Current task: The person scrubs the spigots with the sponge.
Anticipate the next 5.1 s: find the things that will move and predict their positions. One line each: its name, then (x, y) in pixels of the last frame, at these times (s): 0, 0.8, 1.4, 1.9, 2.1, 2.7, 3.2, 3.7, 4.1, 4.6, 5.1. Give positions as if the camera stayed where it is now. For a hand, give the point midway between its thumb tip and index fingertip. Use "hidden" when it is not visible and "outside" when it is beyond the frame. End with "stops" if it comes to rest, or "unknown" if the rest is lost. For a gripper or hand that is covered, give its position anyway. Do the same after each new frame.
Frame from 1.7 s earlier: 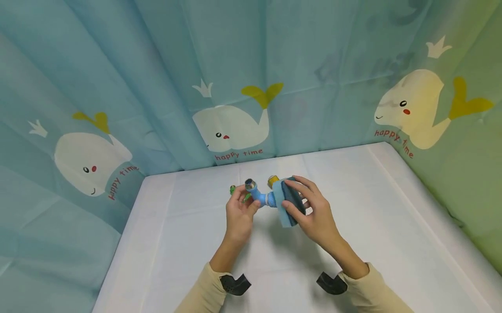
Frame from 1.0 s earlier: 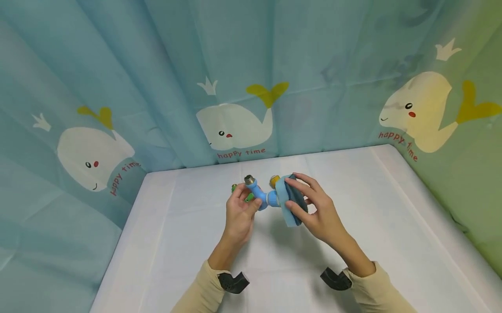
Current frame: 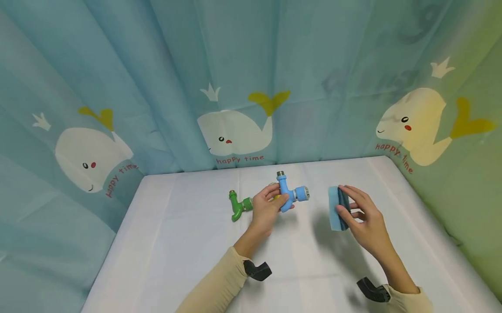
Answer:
blue spigot: (290, 194) (315, 196) (313, 200) (317, 199) stops
yellow spigot: (275, 194) (275, 194) (275, 194) (275, 194) (275, 194) (275, 199) (278, 195) (270, 205) (273, 209) stops
blue sponge: (338, 209) (369, 227) (366, 229) (363, 230) (361, 231) (355, 233) (351, 233) (334, 225) (311, 215) (290, 212) (293, 210)
left hand: (286, 190) (314, 187) (317, 192) (289, 186) (281, 189) (279, 197) (283, 193) (275, 198) (276, 203) (278, 206) (274, 199)
right hand: (339, 200) (370, 218) (368, 219) (364, 219) (362, 220) (357, 223) (352, 222) (335, 215) (311, 205) (289, 202) (292, 202)

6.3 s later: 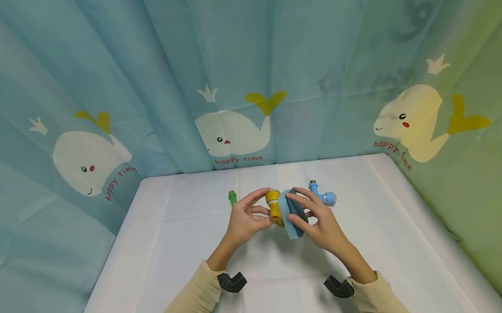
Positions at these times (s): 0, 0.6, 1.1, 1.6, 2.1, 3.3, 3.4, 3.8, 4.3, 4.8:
yellow spigot: (275, 209) (271, 201) (267, 203) (269, 210) (267, 209) (260, 200) (260, 200) (260, 200) (264, 205) (267, 210)
blue sponge: (292, 214) (290, 213) (293, 213) (285, 203) (285, 202) (284, 215) (285, 217) (288, 215) (288, 218) (285, 203)
left hand: (272, 205) (269, 201) (263, 199) (266, 205) (264, 206) (257, 198) (257, 198) (256, 198) (261, 203) (263, 207)
right hand: (289, 206) (286, 209) (285, 209) (280, 197) (279, 197) (279, 210) (279, 211) (280, 210) (282, 208) (280, 198)

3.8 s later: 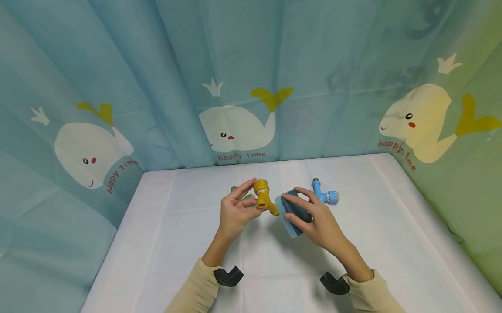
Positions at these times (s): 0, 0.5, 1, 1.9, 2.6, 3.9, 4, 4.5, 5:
yellow spigot: (264, 197) (268, 202) (271, 208) (266, 200) (264, 201) (264, 208) (265, 207) (268, 214) (269, 213)
blue sponge: (292, 213) (292, 216) (289, 201) (283, 210) (288, 216) (288, 215) (287, 211) (282, 200) (286, 187)
left hand: (260, 196) (265, 201) (267, 204) (265, 200) (261, 196) (264, 200) (264, 199) (267, 203) (268, 204)
right hand: (284, 208) (286, 206) (284, 196) (279, 209) (283, 211) (285, 207) (283, 203) (280, 197) (274, 198)

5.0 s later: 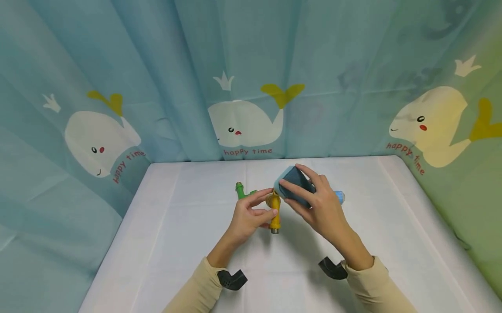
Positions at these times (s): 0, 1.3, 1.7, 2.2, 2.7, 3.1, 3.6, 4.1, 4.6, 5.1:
yellow spigot: (275, 210) (272, 204) (267, 195) (266, 197) (266, 196) (269, 200) (270, 203) (265, 194) (265, 193) (262, 196)
blue sponge: (293, 185) (292, 201) (286, 208) (284, 211) (287, 213) (289, 202) (287, 203) (290, 219) (291, 214) (295, 214)
left hand: (275, 202) (270, 198) (264, 190) (265, 192) (263, 190) (267, 193) (268, 195) (262, 187) (263, 185) (261, 189)
right hand: (281, 195) (286, 197) (282, 204) (279, 207) (280, 205) (282, 198) (283, 197) (280, 213) (284, 211) (291, 210)

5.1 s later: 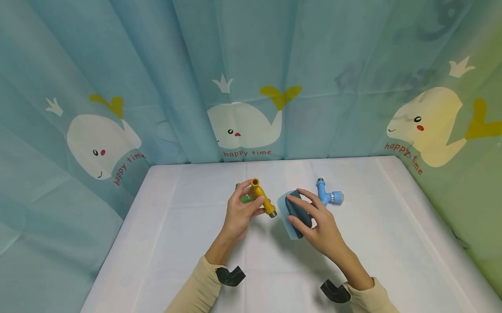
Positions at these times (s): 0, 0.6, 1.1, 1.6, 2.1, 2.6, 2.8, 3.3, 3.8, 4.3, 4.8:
yellow spigot: (261, 197) (266, 196) (272, 196) (274, 202) (270, 208) (270, 209) (269, 205) (270, 209) (273, 208) (268, 203) (265, 200)
blue sponge: (294, 214) (298, 212) (290, 206) (296, 208) (308, 209) (287, 214) (288, 214) (287, 207) (292, 200) (288, 207) (294, 206)
left hand: (260, 190) (260, 192) (265, 197) (263, 198) (259, 201) (272, 205) (271, 204) (273, 207) (273, 206) (268, 203) (263, 201)
right hand: (290, 210) (294, 208) (284, 202) (292, 203) (305, 204) (283, 208) (282, 210) (279, 215) (284, 201) stops

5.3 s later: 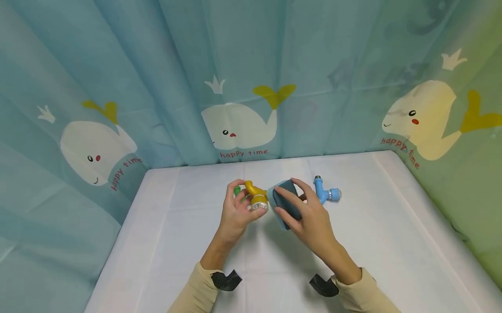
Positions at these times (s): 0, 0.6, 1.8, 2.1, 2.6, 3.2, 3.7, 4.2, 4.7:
yellow spigot: (257, 195) (255, 194) (253, 189) (254, 189) (254, 191) (255, 191) (264, 207) (266, 216) (259, 199)
blue sponge: (285, 203) (293, 200) (284, 204) (285, 202) (282, 205) (285, 200) (295, 209) (293, 220) (285, 206)
left hand: (256, 195) (247, 192) (246, 184) (250, 187) (249, 188) (250, 191) (260, 207) (264, 216) (258, 198)
right hand: (277, 201) (283, 197) (290, 192) (294, 190) (292, 192) (294, 185) (287, 200) (284, 206) (279, 200)

